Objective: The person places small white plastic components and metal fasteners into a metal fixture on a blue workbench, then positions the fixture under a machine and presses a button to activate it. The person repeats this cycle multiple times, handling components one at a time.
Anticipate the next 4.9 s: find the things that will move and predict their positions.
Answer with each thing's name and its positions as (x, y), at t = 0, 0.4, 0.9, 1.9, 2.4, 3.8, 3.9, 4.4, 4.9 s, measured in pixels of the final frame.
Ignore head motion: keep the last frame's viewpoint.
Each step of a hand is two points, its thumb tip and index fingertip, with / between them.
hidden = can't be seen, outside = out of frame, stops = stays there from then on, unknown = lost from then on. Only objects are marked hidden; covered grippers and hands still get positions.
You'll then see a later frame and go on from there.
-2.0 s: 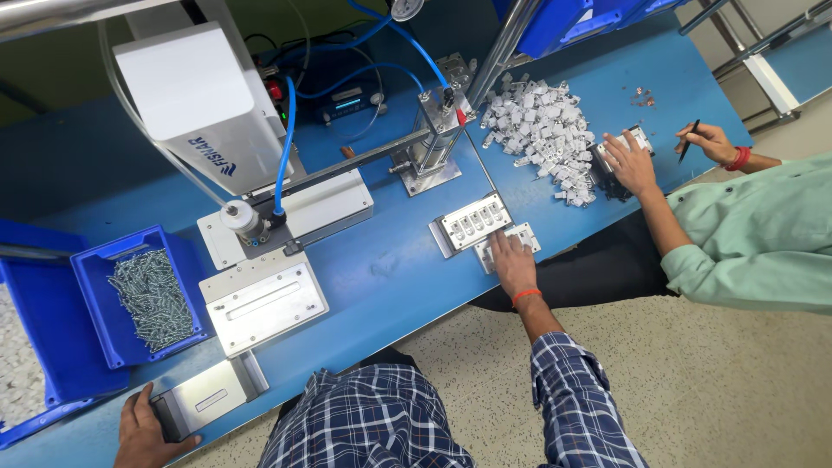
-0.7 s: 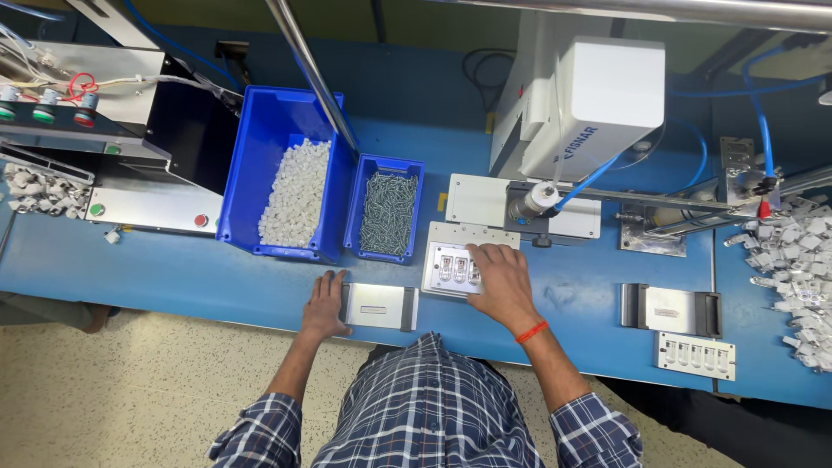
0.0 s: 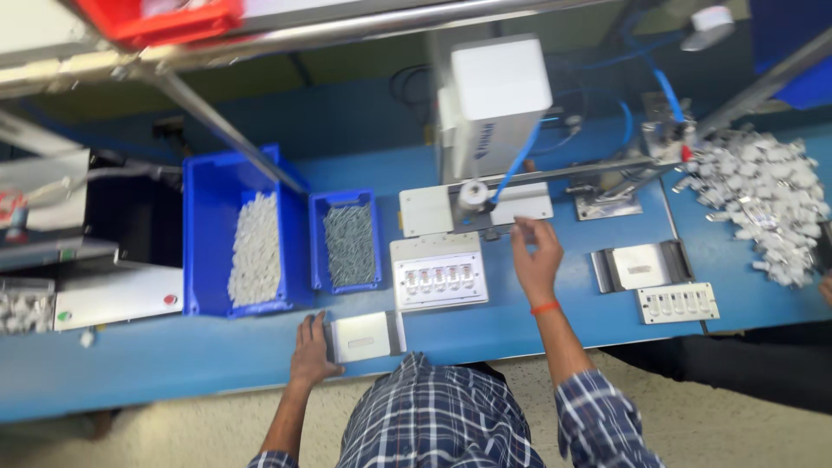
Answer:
handful of metal screws: hidden hidden hidden hidden (357, 258) (354, 264) (356, 263) (352, 282) (346, 297)
left hand: (343, 374)/(320, 313) (337, 368)/(312, 307) (332, 358)/(300, 306) (353, 257)/(348, 250) (350, 247)/(353, 241) (355, 252)/(357, 245) (354, 252)/(358, 243) (346, 260)/(351, 262) (337, 281)/(343, 280)
right hand: (509, 230)/(516, 220) (493, 129)/(489, 120) (501, 173)/(501, 166) (479, 327)/(475, 328) (477, 326)/(474, 328) (477, 326)/(473, 328) (477, 326)/(474, 327) (477, 326)/(474, 327) (447, 346)/(451, 348)

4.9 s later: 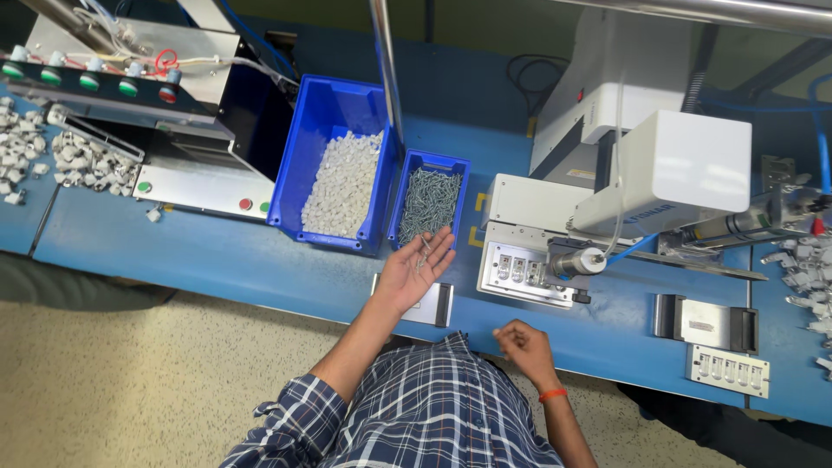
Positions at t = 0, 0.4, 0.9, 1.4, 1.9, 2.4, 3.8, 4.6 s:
handful of metal screws: (424, 255) (432, 277) (433, 278) (436, 281) (442, 288) (443, 288) (443, 301) (457, 298)
single metal screw: hidden hidden hidden hidden hidden (452, 283) (458, 288) (619, 284)
left hand: (419, 236)/(426, 237) (427, 258)/(434, 256) (427, 261)/(437, 255) (430, 265)/(439, 258) (446, 276)/(462, 268) (442, 273)/(453, 264) (450, 288)/(455, 290) (457, 301)/(465, 292)
right hand: (496, 331)/(498, 334) (428, 304)/(440, 284) (426, 298)/(432, 287) (448, 288)/(444, 280) (453, 289)/(451, 278) (450, 287)/(458, 281) (463, 294)/(462, 285) (616, 285)/(621, 282)

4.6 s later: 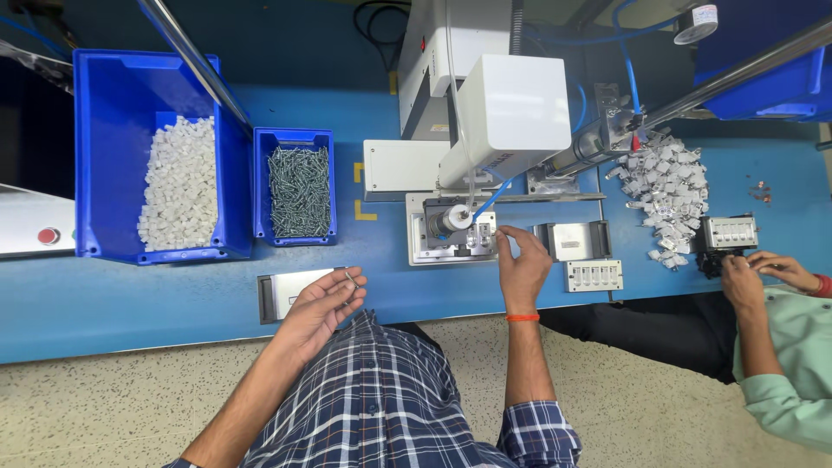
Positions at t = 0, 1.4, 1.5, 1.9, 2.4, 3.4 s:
handful of metal screws: (348, 282) (345, 310) (344, 308) (340, 300) (335, 281) (353, 284)
single metal screw: (499, 230) (357, 302) (359, 303) (351, 292) (425, 235) hidden
left hand: (348, 285)/(357, 272) (361, 308)/(363, 305) (359, 306)/(362, 304) (346, 290)/(351, 287) (331, 268)/(345, 272) (360, 283)/(366, 277)
right hand: (498, 232)/(501, 227) (360, 307)/(351, 296) (358, 307)/(350, 298) (354, 301)/(353, 291) (426, 241)/(428, 234) (395, 267)/(396, 261)

